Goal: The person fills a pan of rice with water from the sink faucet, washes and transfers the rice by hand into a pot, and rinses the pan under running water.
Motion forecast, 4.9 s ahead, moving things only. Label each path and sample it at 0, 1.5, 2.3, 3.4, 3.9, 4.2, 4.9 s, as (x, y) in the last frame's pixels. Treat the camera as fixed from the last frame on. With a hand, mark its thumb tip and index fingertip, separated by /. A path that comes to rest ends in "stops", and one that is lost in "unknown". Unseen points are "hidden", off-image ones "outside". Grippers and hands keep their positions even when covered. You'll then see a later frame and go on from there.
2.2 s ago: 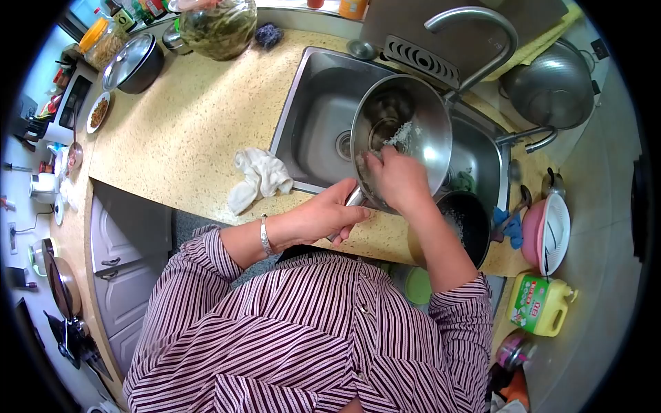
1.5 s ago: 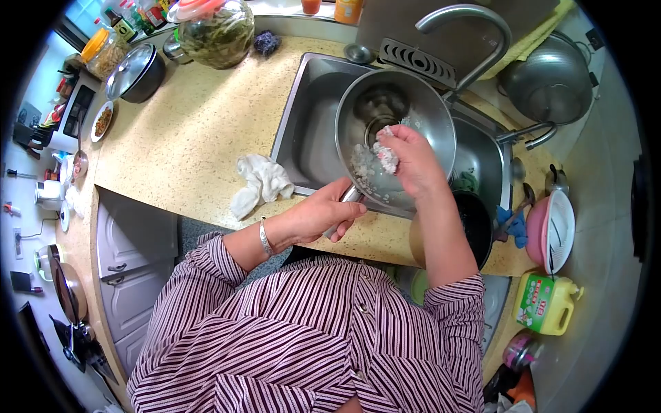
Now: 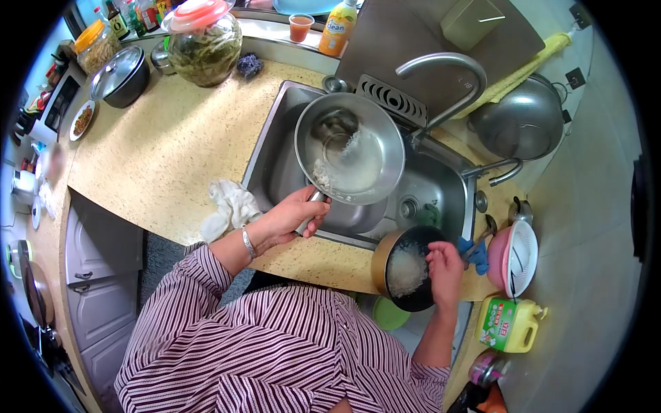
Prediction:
steel pan with handle: (349, 149) (317, 145) (316, 139) (322, 145) (322, 139) (319, 148) (321, 157)
left hand: (329, 208)/(328, 204) (307, 213)/(311, 210) (307, 203)/(307, 199) (307, 214)/(309, 208) (310, 208)/(311, 202) (306, 214)/(305, 208) (305, 222)/(306, 218)
right hand: (436, 250)/(432, 246) (357, 137)/(353, 130) (404, 147)/(406, 138) (422, 191)/(422, 176) (411, 161)/(413, 158) (407, 148)/(407, 147) (407, 146)/(406, 144)

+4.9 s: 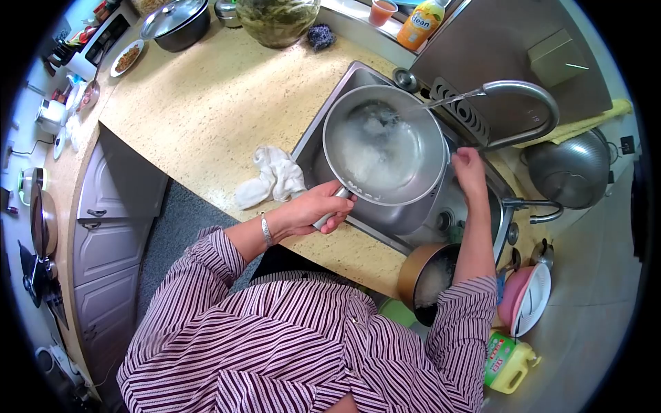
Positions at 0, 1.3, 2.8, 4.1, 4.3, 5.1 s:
steel pan with handle: (384, 146) (401, 163) (403, 136) (403, 132) (411, 146) (460, 183)
faucet lever: (458, 152) hidden (469, 163) (469, 163) hidden hidden
left hand: (354, 206)/(354, 201) (361, 224)/(360, 219) (359, 205)/(357, 182) (362, 202)/(360, 182) (368, 212)/(368, 196) (409, 239)/(413, 222)
right hand: (458, 155)/(457, 152) (402, 205)/(400, 203) (440, 199)/(422, 189) (435, 209)/(446, 192) (426, 182)/(432, 167) (428, 216)/(433, 214)

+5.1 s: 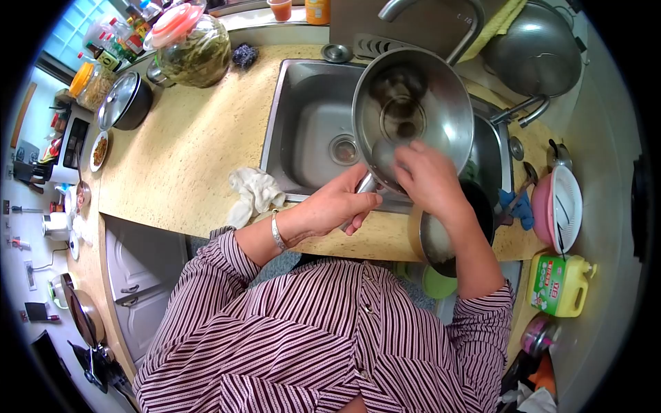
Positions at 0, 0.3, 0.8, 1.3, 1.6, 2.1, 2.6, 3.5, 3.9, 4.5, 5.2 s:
steel pan with handle: (412, 119) (442, 132) (469, 145) (475, 149) (475, 149) (473, 147) (468, 143) (468, 145) (461, 145) (453, 133) (363, 96)
left hand: (382, 198)/(385, 179) (405, 204)/(408, 188) (429, 208)/(430, 194) (433, 211)/(433, 200) (433, 215)/(433, 204) (430, 215)/(431, 203) (426, 208)/(428, 194) (422, 215)/(424, 197) (418, 216)/(422, 197) (413, 204)/(415, 188) (340, 184)/(340, 161)
right hand: (401, 167)/(406, 163) (430, 184)/(431, 181) (476, 231)/(478, 226) (487, 194)/(490, 194) (466, 179)/(473, 177) (442, 181)/(448, 179) (468, 220)/(474, 218) (452, 181)/(460, 180) (435, 186)/(437, 183) (458, 243)/(461, 237) (448, 191)/(445, 175)

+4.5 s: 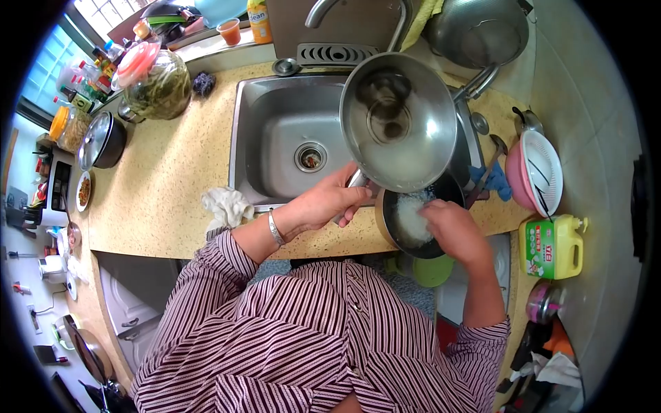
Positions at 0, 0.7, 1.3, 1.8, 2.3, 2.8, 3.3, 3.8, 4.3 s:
steel pan with handle: (398, 122) (310, 106) (298, 98) (293, 100) (297, 99) (287, 100) (282, 94) (290, 98) (281, 95)
left hand: (372, 194)/(373, 180) (302, 188)/(300, 169) (300, 179)/(293, 160) (291, 181)/(282, 157) (293, 183)/(284, 158) (287, 185)/(285, 169) (287, 180)/(284, 162) (294, 183)/(292, 161) (289, 183)/(292, 160)
right hand: (428, 225)/(430, 219) (407, 177)/(401, 163) (331, 153)/(330, 136) (335, 148)/(331, 134) (345, 139)/(332, 136) (362, 142)/(353, 136) (366, 129)/(361, 115) (330, 128)/(327, 126) (294, 113)/(289, 109)

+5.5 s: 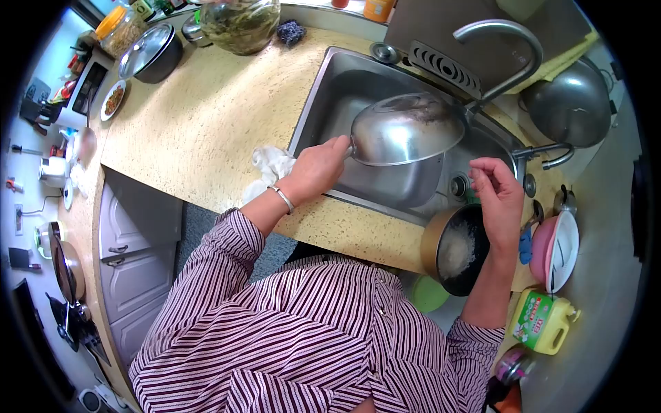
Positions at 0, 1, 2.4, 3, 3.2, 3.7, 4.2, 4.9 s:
steel pan with handle: (407, 129) (374, 103) (363, 81) (363, 79) (364, 87) (326, 87) (328, 97) (229, 101)
faucet lever: hidden (461, 109) (456, 118) (459, 119) stops
left hand: (340, 164)/(344, 145) (360, 169)/(357, 164) (358, 156)/(351, 136) (326, 153)/(321, 131) (325, 153)/(316, 137) (324, 168)/(319, 151) (324, 185)/(322, 176) (240, 188)/(247, 181)
right hand: (475, 171)/(472, 165) (457, 129)/(464, 103) (453, 143)/(455, 115) (451, 145)/(454, 114) (452, 145)/(455, 113) (488, 241)/(492, 234) (456, 140)/(456, 134) (481, 243)/(483, 235)

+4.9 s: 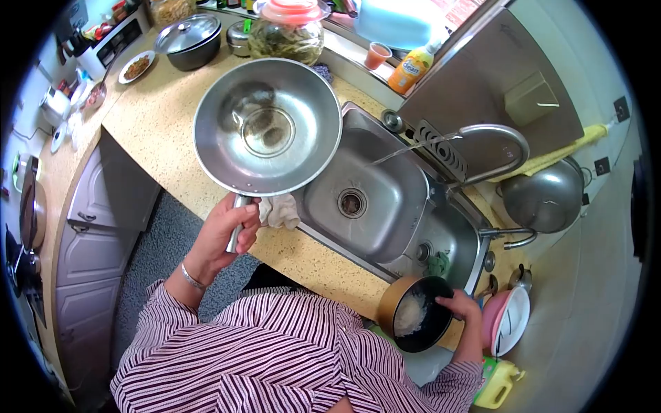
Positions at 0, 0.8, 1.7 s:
steel pan with handle: (268, 128) (189, 141) (378, 192)
black and gold rice cooker pot: (415, 313) (306, 123) (309, 127)
left hand: (254, 207)/(258, 202) (193, 228)/(204, 219) (320, 257)/(321, 253)
right hand: (436, 303)/(438, 298) (342, 152)/(335, 156) (405, 281)/(415, 266)

